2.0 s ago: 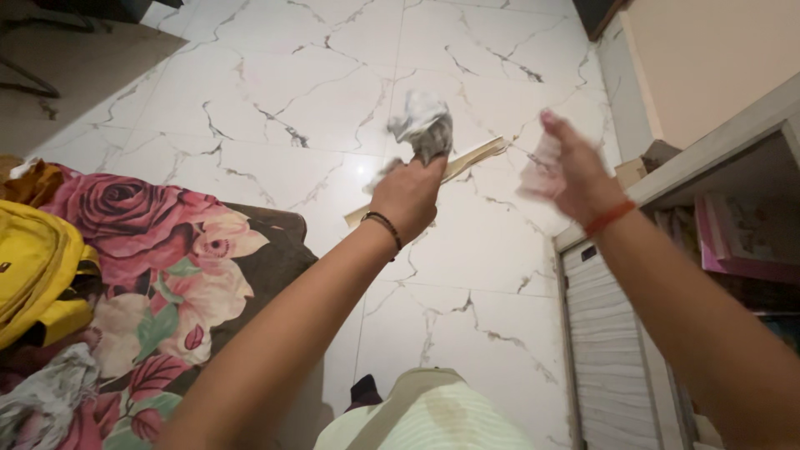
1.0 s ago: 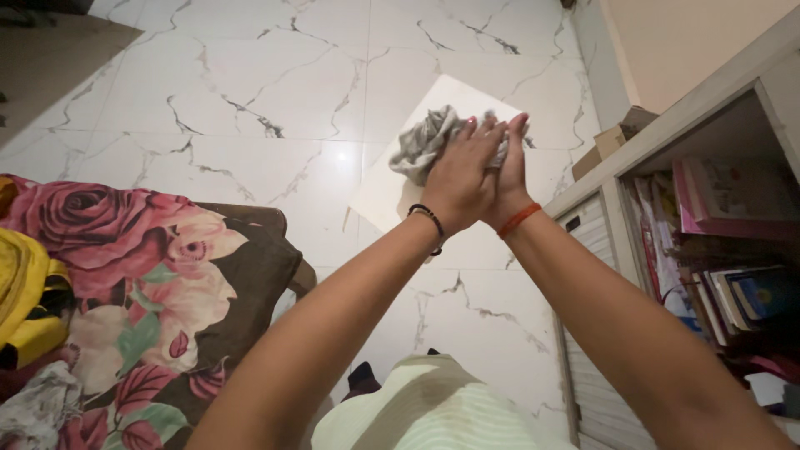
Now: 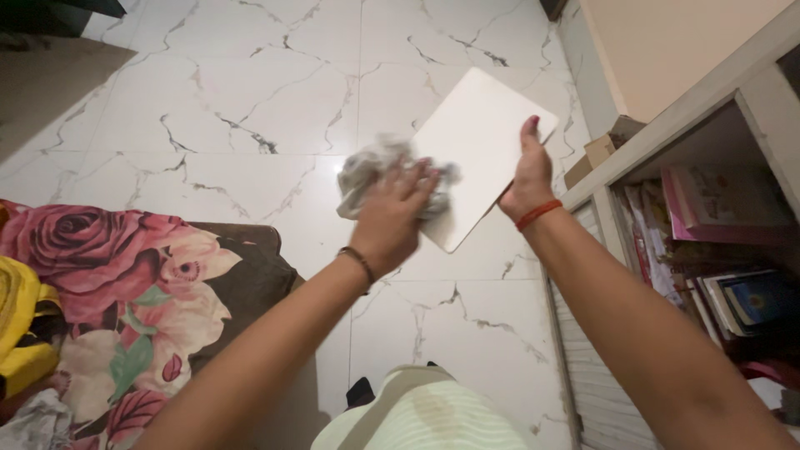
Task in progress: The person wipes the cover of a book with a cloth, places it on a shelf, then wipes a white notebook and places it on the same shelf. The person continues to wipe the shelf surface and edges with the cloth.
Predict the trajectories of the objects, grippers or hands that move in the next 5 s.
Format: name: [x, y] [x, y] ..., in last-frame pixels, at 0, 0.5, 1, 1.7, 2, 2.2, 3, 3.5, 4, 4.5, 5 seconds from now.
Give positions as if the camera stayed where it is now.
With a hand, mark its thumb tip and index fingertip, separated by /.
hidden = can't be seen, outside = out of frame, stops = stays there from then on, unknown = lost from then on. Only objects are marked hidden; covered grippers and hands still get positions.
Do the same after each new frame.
white notebook: [465, 160] [458, 165] [444, 203] [484, 138] [422, 185] [412, 185] [414, 195] [503, 225] [631, 288] [676, 234] [667, 218]
grey-white wiping cloth: [381, 179] [438, 110] [428, 115] [339, 239] [368, 129] [386, 145] [231, 233] [333, 217] [535, 269] [586, 263] [572, 186]
left hand: [419, 207]/[438, 163] [434, 143]/[442, 91] [479, 164]/[515, 118] [336, 204]/[340, 180] [379, 141]/[388, 89] [416, 188]/[449, 153] [221, 242]/[228, 220] [329, 200]/[334, 187] [617, 236]/[580, 255] [655, 204]/[623, 220] [604, 167]/[601, 165]
right hand: [534, 116]/[504, 112] [546, 114]/[495, 108] [544, 115]/[477, 112] [574, 105]/[534, 102] [485, 119]/[460, 124] [483, 118]/[448, 122] [459, 146]/[448, 160] [554, 192]/[543, 199] [712, 274]/[670, 255] [712, 261]/[691, 252] [679, 230]/[677, 230]

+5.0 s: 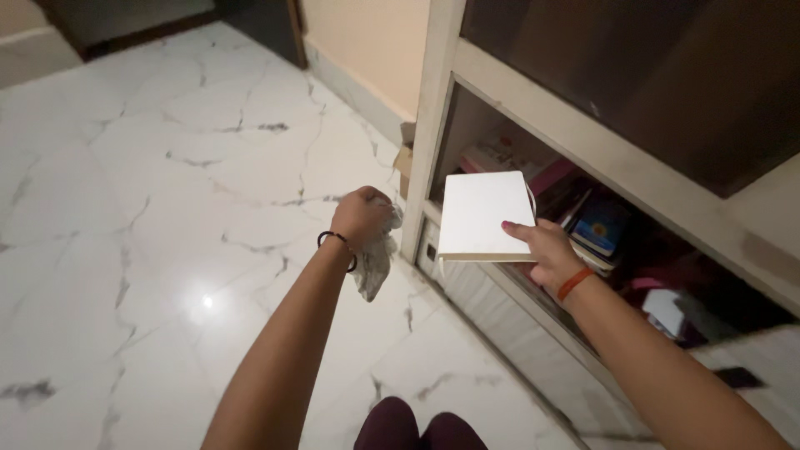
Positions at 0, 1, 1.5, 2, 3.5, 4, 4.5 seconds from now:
white notebook: [488, 217] [596, 230] [623, 219] [502, 164] [507, 158] stops
grey-white wiping cloth: [374, 250] [431, 256] [453, 223] [413, 209] [410, 210] [424, 222] [445, 236]
left hand: [388, 210]/[386, 206] [450, 235]/[449, 231] [473, 197]/[475, 182] [427, 188]/[422, 170] [420, 193]/[422, 184] [438, 206]/[441, 195] [461, 223]/[468, 207]
right hand: [506, 225]/[505, 222] [613, 244]/[614, 240] [637, 232]/[633, 226] [538, 170]/[540, 174] [495, 178]/[498, 173] [526, 214]/[537, 195] [562, 273]/[584, 235]

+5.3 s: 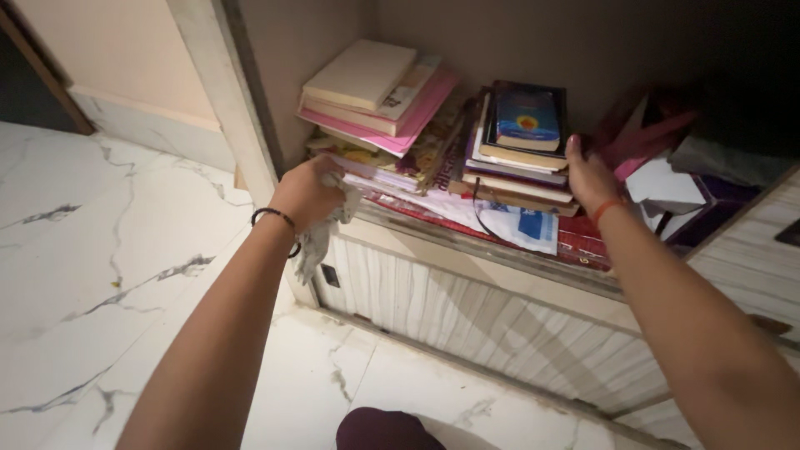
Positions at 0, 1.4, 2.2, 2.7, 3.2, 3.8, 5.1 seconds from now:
grey-white wiping cloth: [322, 230] [349, 225] [291, 222] [280, 215] [279, 219] [316, 224] [332, 228]
left hand: [339, 196]/[340, 174] [366, 193]/[366, 174] [302, 186]/[304, 166] [290, 179]/[294, 161] [286, 184]/[290, 162] [327, 190]/[333, 168] [345, 193]/[349, 165]
right hand: [571, 135]/[577, 156] [554, 177]/[550, 174] [407, 113]/[404, 116] [404, 109]/[408, 112] [406, 110]/[421, 120] [473, 144]/[495, 101] [522, 126]/[548, 113]

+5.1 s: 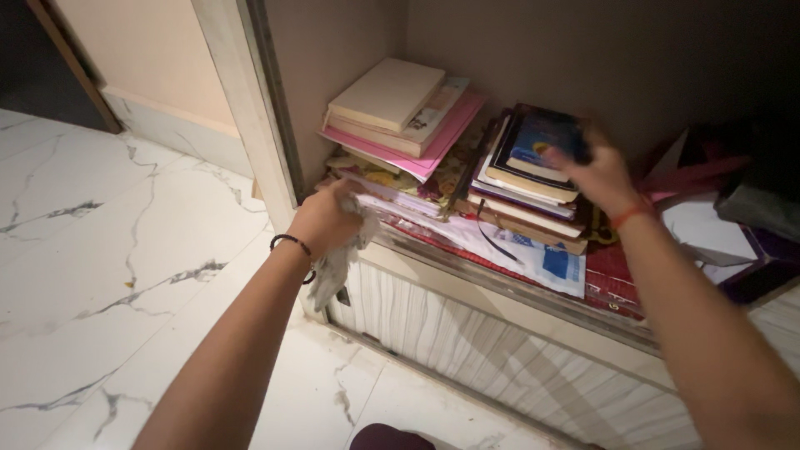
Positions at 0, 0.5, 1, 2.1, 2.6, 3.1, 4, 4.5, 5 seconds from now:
grey-white wiping cloth: [340, 255] [356, 267] [336, 276] [350, 278] [317, 267] [281, 253] [503, 177] [334, 238] [332, 198]
left hand: [356, 219]/[361, 190] [371, 231]/[377, 206] [353, 241]/[359, 216] [367, 243]/[371, 221] [332, 225]/[337, 201] [292, 214]/[297, 186] [325, 224]/[322, 218] [289, 230]/[285, 229] [257, 225]/[252, 213]
right hand: [546, 157]/[574, 143] [609, 184]/[599, 188] [553, 204]/[572, 188] [543, 220]/[584, 214] [451, 170]/[464, 145] [403, 130]/[413, 139] [505, 191]/[495, 162] [337, 226]/[321, 221] [337, 196]/[317, 172]

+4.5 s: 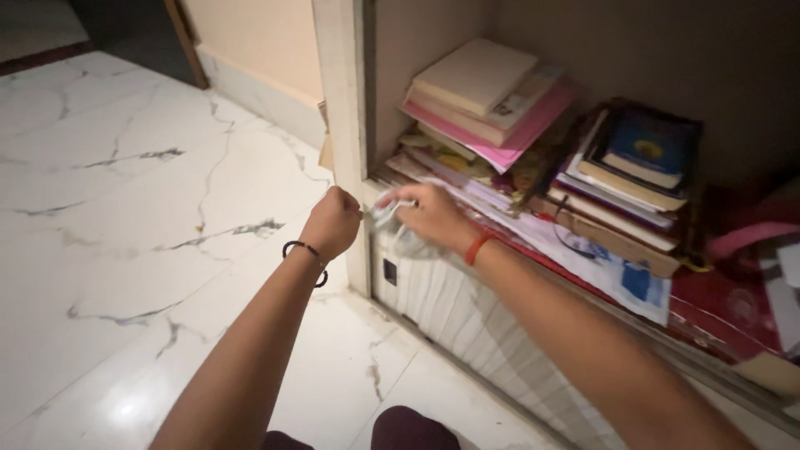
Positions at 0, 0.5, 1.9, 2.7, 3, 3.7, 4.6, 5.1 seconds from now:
grey-white wiping cloth: [400, 225] [402, 184] hidden [426, 191] [424, 208] [372, 106] [373, 170] [360, 167]
left hand: [356, 211]/[351, 209] [325, 201]/[321, 189] [378, 204]/[407, 185] [367, 223]/[404, 187] [358, 187]/[373, 175] [301, 158]/[310, 137] [311, 204]/[308, 195] [319, 222]/[318, 213]
right hand: [405, 214]/[389, 206] [407, 182]/[390, 156] [618, 304]/[628, 309] [424, 211]/[423, 178] [423, 225]/[422, 185] [387, 85]/[389, 58] [375, 200]/[368, 173] [374, 198]/[356, 176]

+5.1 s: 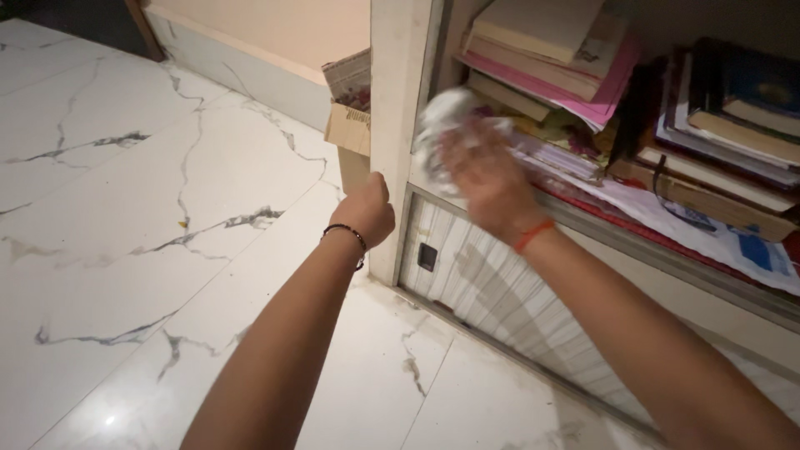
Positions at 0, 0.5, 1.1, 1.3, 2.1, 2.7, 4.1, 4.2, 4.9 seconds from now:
grey-white wiping cloth: [448, 135] [423, 104] [436, 231] [496, 108] [750, 188] [693, 238] [543, 187] [552, 195] [787, 309]
left hand: [383, 205]/[378, 195] [351, 195]/[348, 182] [359, 198]/[358, 187] [370, 203]/[375, 187] [456, 193]/[467, 164] [448, 195]/[466, 181] [436, 185]/[465, 170] [434, 186]/[462, 171] [472, 218]/[493, 197]
right hand: [464, 173]/[442, 147] [456, 139]/[426, 133] [456, 212]/[429, 200] [533, 143]/[512, 106] [749, 168]/[766, 165] [611, 217]/[623, 196] [513, 209]/[505, 178] [526, 221]/[521, 192] outside/[781, 255]

